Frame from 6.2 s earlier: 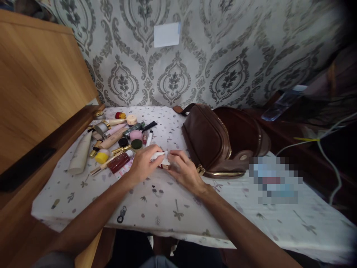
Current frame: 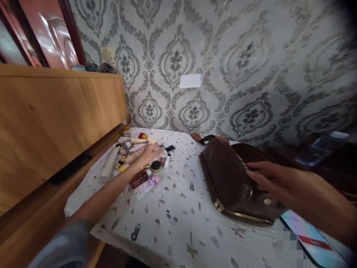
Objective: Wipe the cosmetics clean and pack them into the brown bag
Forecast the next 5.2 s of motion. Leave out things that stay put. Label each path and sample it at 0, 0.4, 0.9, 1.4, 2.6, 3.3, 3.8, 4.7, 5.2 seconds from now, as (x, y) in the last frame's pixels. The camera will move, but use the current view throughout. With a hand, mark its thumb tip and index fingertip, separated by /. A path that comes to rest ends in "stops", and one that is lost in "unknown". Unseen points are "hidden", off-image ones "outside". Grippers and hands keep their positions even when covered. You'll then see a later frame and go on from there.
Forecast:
white wipe: (157, 148) (132, 132) (137, 136) (144, 141) (166, 179) (162, 178) (168, 183) (171, 180) (165, 175)
frosted jar with gold lid: (126, 147) (130, 148) (136, 148) (142, 148) (179, 183) (178, 182) (184, 179) (179, 184) (175, 187)
left hand: (163, 148)/(159, 154) (134, 133)/(135, 132) (134, 141)/(132, 138) (151, 141)/(148, 136) (166, 178)/(171, 173) (165, 174)/(162, 179) (165, 192)/(173, 187) (172, 182)/(174, 178) (166, 174)/(165, 172)
right hand: (245, 175)/(246, 170) (185, 189)/(182, 192) (163, 186)/(163, 191) (170, 182)/(166, 177) (171, 188)/(175, 176) (171, 189)/(174, 176) (176, 184)/(180, 174) (172, 193)/(174, 179) (170, 197)/(171, 179)

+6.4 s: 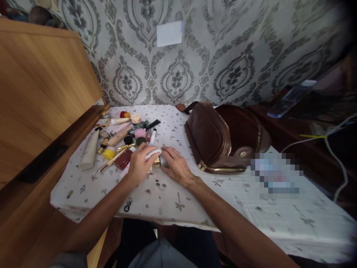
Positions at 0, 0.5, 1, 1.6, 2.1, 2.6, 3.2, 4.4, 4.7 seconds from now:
white wipe: (154, 153) (151, 155) (149, 152) (159, 158) (147, 148) (167, 156) (153, 152) (153, 158) (159, 162)
frosted jar with gold lid: (159, 160) (164, 154) (161, 159) (167, 154) (161, 157) (168, 155) (165, 156) (163, 148) (166, 147)
left hand: (157, 152)/(159, 150) (156, 150)/(157, 148) (152, 147)/(155, 146) (162, 159)/(167, 154) (149, 149)/(154, 143) (163, 162)/(175, 162) (153, 151)/(158, 147) (157, 151)/(156, 148) (162, 156)/(156, 154)
right hand: (164, 164)/(156, 151) (159, 162)/(162, 145) (159, 165)/(156, 150) (160, 161)/(164, 147) (157, 168)/(158, 148) (161, 162)/(163, 151) (163, 160)/(160, 150) (171, 146)/(169, 146) (169, 146)/(173, 146)

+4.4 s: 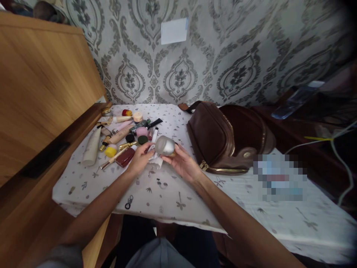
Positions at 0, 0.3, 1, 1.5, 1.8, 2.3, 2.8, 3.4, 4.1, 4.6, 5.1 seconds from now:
white wipe: (155, 156) (161, 160) (157, 157) (149, 147) (147, 144) (152, 147) (155, 152) (159, 152) (152, 152) (153, 151) (158, 151)
frosted jar with gold lid: (165, 147) (168, 146) (167, 151) (159, 157) (157, 155) (165, 149) (166, 144) (166, 155) (171, 155) (248, 113) hidden
left hand: (159, 150)/(158, 147) (164, 154)/(158, 153) (159, 151)/(160, 148) (151, 145)/(155, 141) (148, 142)/(151, 139) (152, 148)/(157, 144) (154, 149)/(155, 143) (154, 151)/(163, 150) (149, 151)/(155, 152) (153, 151)/(153, 149) (156, 153)/(157, 152)
right hand: (174, 144)/(171, 145) (171, 145)/(175, 145) (163, 158)/(167, 146) (158, 166)/(156, 154) (159, 164)/(161, 149) (167, 151)/(169, 145) (172, 146)/(173, 144) (163, 151)/(167, 150) (178, 144)/(174, 150) (248, 111)/(249, 109) (216, 132)/(212, 129)

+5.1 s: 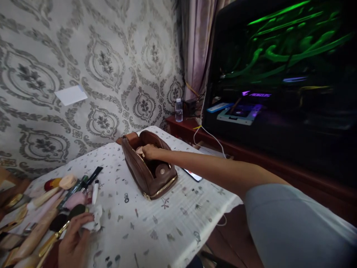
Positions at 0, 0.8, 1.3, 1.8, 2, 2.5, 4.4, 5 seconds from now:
white wipe: (94, 218) (96, 220) (98, 222) (101, 222) (102, 222) (105, 223) (18, 194) (16, 186)
frosted jar with gold lid: (15, 202) (15, 202) (15, 202) (15, 202) (15, 202) (15, 202) (19, 198) (18, 195)
left hand: (90, 225)/(93, 220) (91, 226)/(95, 220) (92, 225)/(98, 220) (95, 225)/(101, 221) (95, 226)/(101, 221) (98, 224)/(106, 219) (24, 191)/(19, 193) (23, 190)/(12, 184)
right hand: (144, 159)/(141, 157) (136, 140)/(140, 141) (152, 130)/(149, 135) (142, 161)/(139, 156) (141, 160)/(142, 155) (137, 144)/(137, 142) (80, 261)/outside (74, 264)/(67, 263)

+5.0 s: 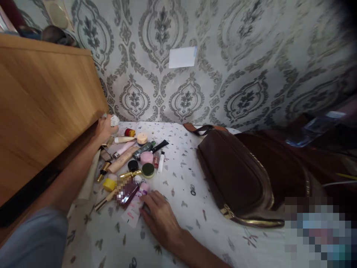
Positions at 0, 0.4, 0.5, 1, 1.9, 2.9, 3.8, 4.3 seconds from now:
white wipe: (114, 121) (155, 166) (171, 181) (173, 192) (166, 187) (176, 190) (185, 205) (166, 195)
frosted jar with gold lid: (113, 128) (159, 181) (175, 195) (185, 202) (180, 200) (189, 197) (186, 198) (183, 198)
left hand: (117, 126)/(112, 118) (162, 174)/(159, 163) (177, 192)/(175, 177) (180, 197)/(181, 185) (172, 183)/(172, 190) (177, 191)/(180, 182) (182, 207)/(189, 201) (172, 186)/(172, 187)
right hand: (141, 210)/(138, 206) (161, 200)/(167, 173) (166, 205)/(170, 177) (173, 208)/(175, 185) (172, 210)/(177, 185) (177, 206)/(182, 186) (178, 204)/(179, 186) (174, 210)/(180, 186)

